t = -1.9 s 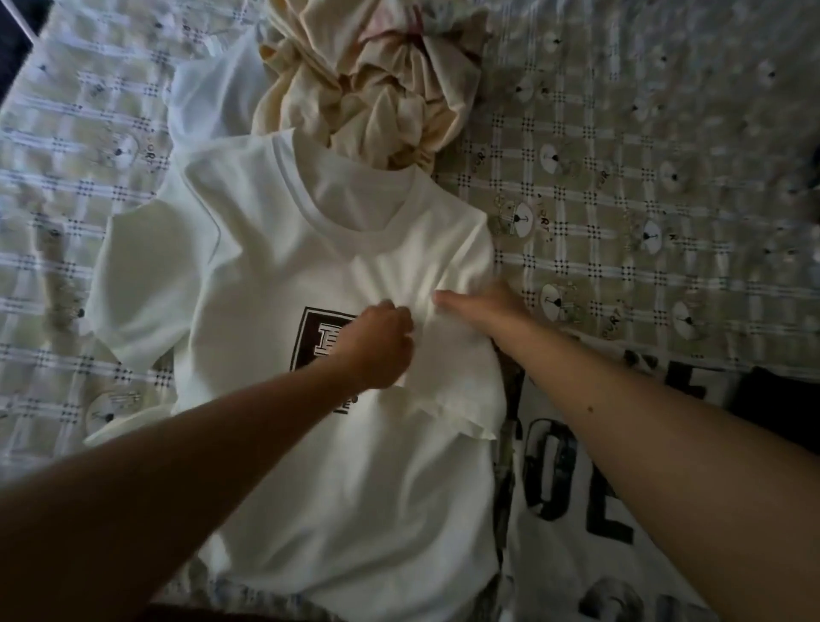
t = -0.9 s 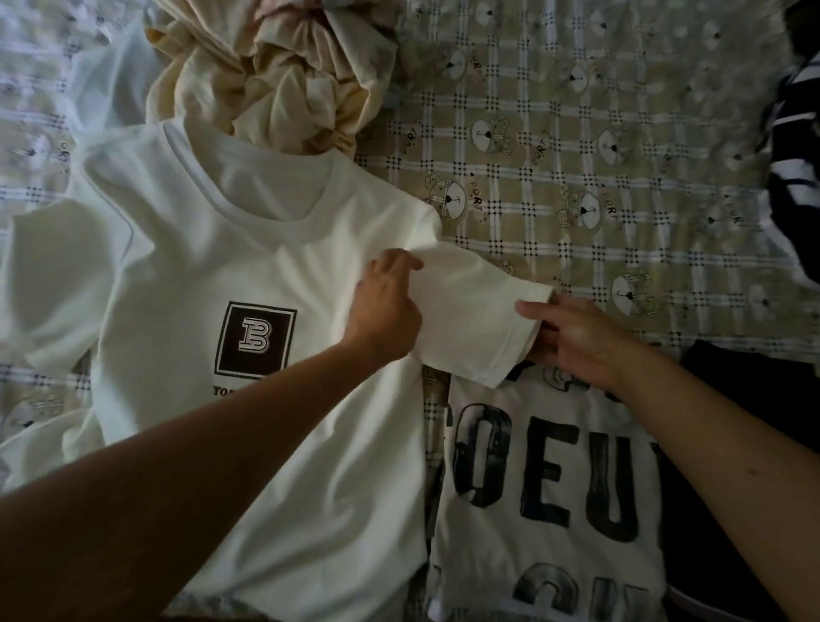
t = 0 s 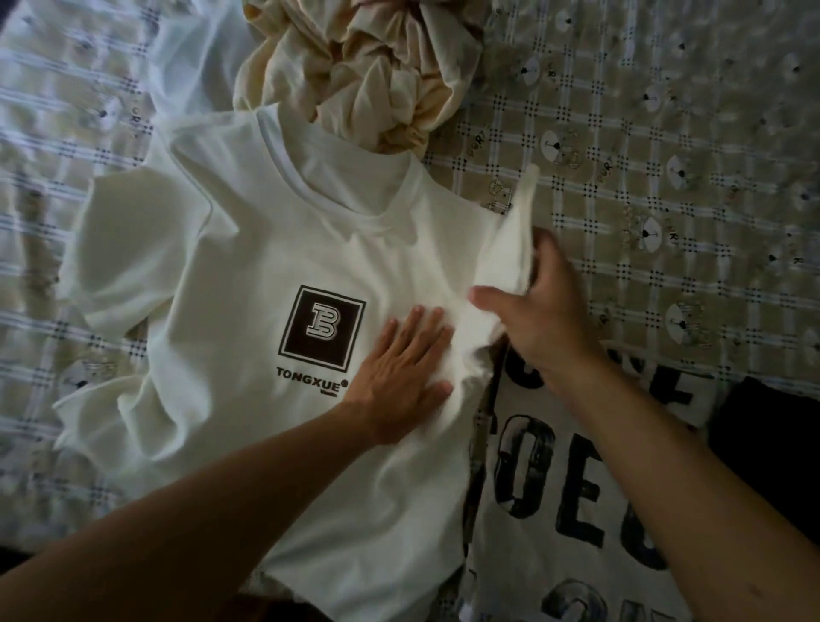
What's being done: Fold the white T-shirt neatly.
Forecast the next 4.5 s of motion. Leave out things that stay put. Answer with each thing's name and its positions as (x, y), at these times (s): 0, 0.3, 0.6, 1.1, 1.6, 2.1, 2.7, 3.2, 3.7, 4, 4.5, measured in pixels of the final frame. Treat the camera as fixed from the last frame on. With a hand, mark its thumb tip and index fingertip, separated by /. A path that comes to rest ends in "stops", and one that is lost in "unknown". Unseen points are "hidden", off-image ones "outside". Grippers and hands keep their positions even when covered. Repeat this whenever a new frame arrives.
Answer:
white T-shirt with square logo: (318, 365) (310, 367) (298, 367) (305, 359) (244, 355) (332, 364) (320, 375) (336, 278) (354, 288) (345, 294) (348, 305)
left hand: (449, 381)/(446, 326) (382, 405)/(395, 371) (151, 244)/(133, 213) (99, 241)/(111, 255) (42, 198)/(11, 141) (264, 318)/(274, 275) (264, 211)/(256, 157) (233, 2)/outside (151, 421)/(149, 396) (71, 453)/(91, 408) (69, 443)/(54, 440)
right hand: (466, 285)/(503, 232) (372, 322)/(387, 267) (323, 303)/(348, 250) (180, 312)/(198, 257) (172, 289)/(208, 235) (302, 269)/(333, 251) (421, 266)/(453, 227) (478, 107)/(552, 35) (399, 485)/(476, 443) (367, 523)/(417, 496) (440, 559)/(458, 527)

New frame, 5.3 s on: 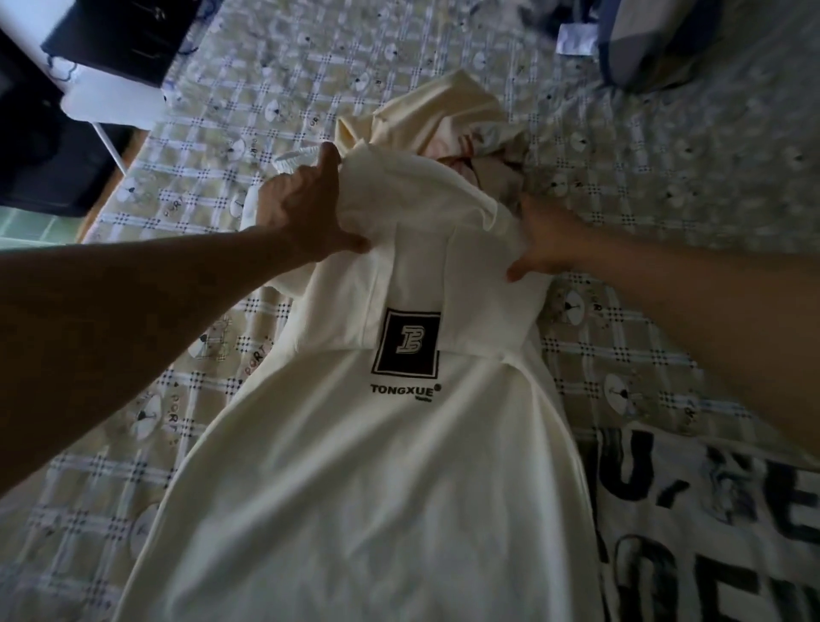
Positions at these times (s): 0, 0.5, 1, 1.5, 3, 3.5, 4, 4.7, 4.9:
white T-shirt with square logo: (400, 398) (390, 430) (365, 587) (360, 593) (355, 474) (320, 495) (217, 495) (222, 486) (222, 486)
left hand: (371, 245)/(331, 166) (308, 226)/(291, 193) outside (255, 419)/(223, 401) (445, 580)/(437, 490) (342, 534)/(372, 514) (160, 516)/(170, 515) (216, 447)/(208, 388) (269, 401)/(272, 344)
right hand: (501, 279)/(515, 207) (556, 248)/(566, 237) outside (525, 484)/(562, 459) (497, 462)/(543, 436) (396, 484)/(432, 410) (195, 496)/(241, 439) (359, 409)/(392, 368) (302, 476)/(328, 394)

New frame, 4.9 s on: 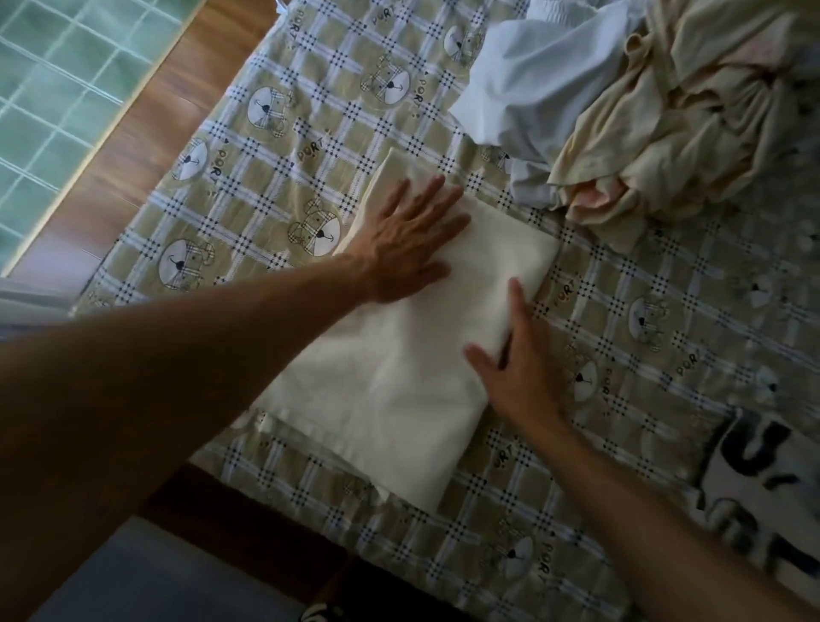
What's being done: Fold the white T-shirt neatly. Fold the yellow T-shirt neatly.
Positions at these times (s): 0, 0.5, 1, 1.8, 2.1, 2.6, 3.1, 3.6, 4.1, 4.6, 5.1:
white T-shirt with square logo: (410, 327) (423, 329) outside outside outside stops
yellow T-shirt with pink lettering: (685, 115) (685, 115) (685, 115) (685, 115) (685, 115) (685, 115) (754, 101) outside hidden hidden hidden
left hand: (449, 266)/(461, 211) (373, 314)/(351, 248) (763, 499)/(735, 356) (754, 597)/(789, 521) (748, 619)/(787, 515) (711, 310)/(758, 247) (687, 132)/(694, 134) outside unknown
right hand: (469, 344)/(518, 280) (430, 408)/(461, 333) (804, 513)/outside outside (782, 590)/outside (784, 417)/outside (715, 267)/(808, 203) outside unknown

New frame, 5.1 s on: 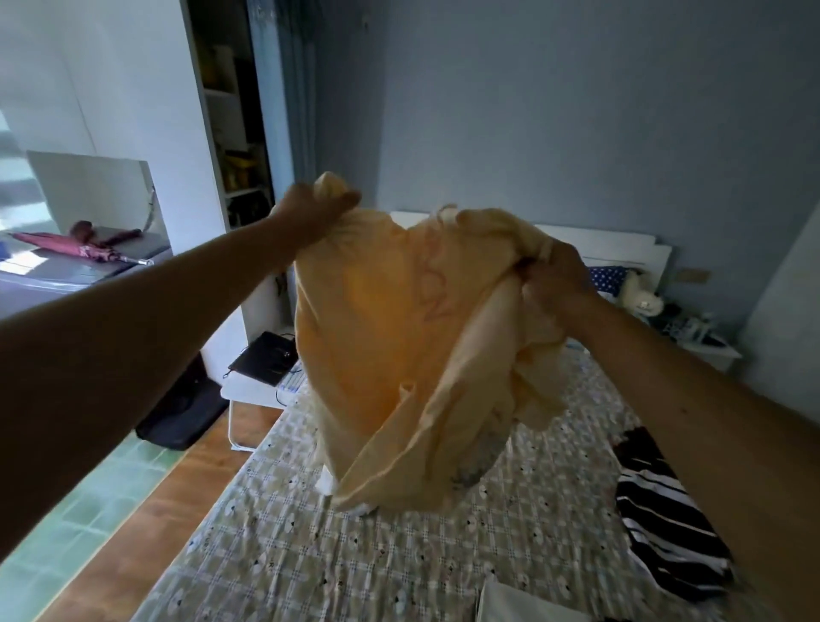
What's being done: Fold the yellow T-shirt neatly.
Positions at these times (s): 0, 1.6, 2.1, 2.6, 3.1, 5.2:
yellow T-shirt with pink lettering: (416, 346) (421, 344) (478, 373) (450, 404) (451, 362) (454, 390)
left hand: (359, 185)/(333, 199) (341, 192)/(341, 218) (483, 237)/(500, 169) (495, 194)/(503, 193) (370, 230)/(389, 172) (407, 234)/(385, 249)
right hand: (528, 263)/(516, 256) (537, 184)/(528, 194) (470, 199)/(487, 183) (459, 331)/(476, 324) (527, 216)/(525, 205) (563, 241)/(575, 276)

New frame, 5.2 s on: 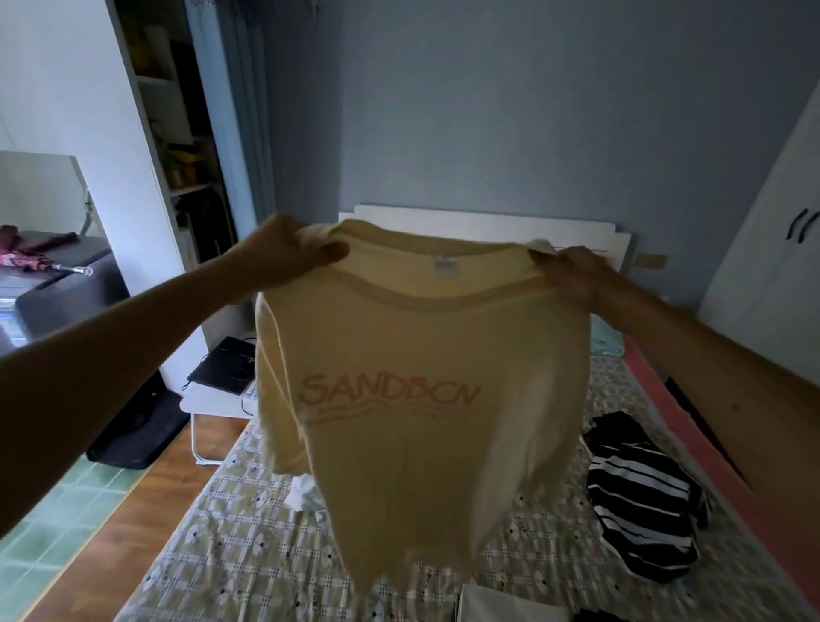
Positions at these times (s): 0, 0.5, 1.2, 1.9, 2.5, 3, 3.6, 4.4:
yellow T-shirt with pink lettering: (416, 410) (421, 418) (416, 412) (414, 421) (397, 444) (363, 542) (342, 603) (363, 615)
left hand: (354, 245)/(332, 262) (284, 220)/(301, 221) (310, 231)/(306, 250) (269, 240)/(262, 255) (260, 307)/(230, 309) unknown
right hand: (525, 246)/(539, 282) (555, 245)/(545, 250) (559, 222)/(566, 241) (556, 274)/(585, 283) (546, 308)/(572, 343) unknown

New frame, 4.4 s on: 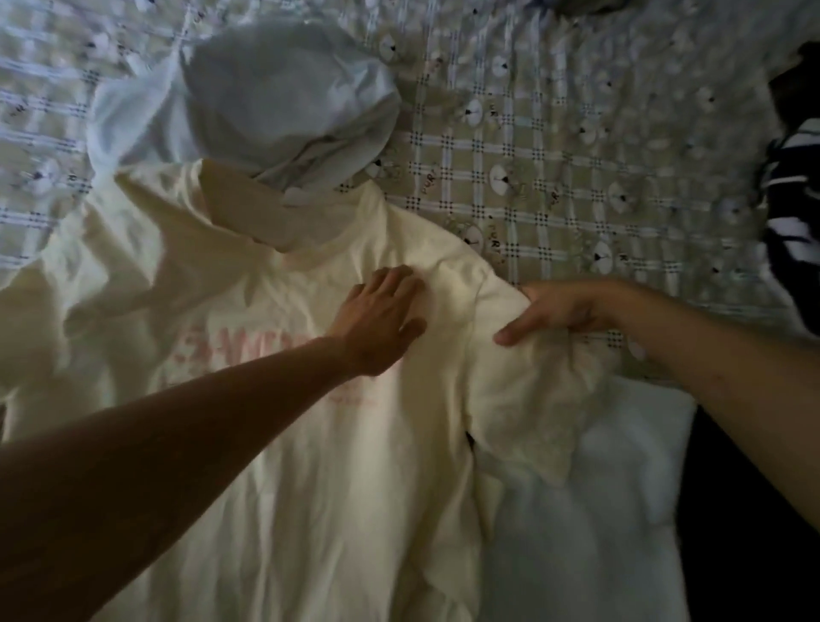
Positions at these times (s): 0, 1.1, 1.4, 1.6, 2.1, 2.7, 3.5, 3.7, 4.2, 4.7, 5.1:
yellow T-shirt with pink lettering: (275, 430) (259, 425) (218, 427) (234, 419) (242, 437) (249, 414) (219, 408) (204, 411) (238, 414) (201, 410) (216, 410)
left hand: (425, 319)/(422, 280) (497, 415)/(486, 354) (494, 468)/(463, 405) (485, 483)/(463, 417) (290, 411)/(286, 370) outside outside outside outside outside outside
right hand: (494, 354)/(487, 329) (544, 345)/(530, 315) (398, 310)/(397, 292) (437, 358)/(431, 343) (366, 416)/(397, 359) (85, 382)/(96, 306) (55, 360)/(66, 309) (32, 384)/(61, 308) (64, 386)/(69, 303) (64, 386)/(72, 303) (48, 350)/(60, 282)

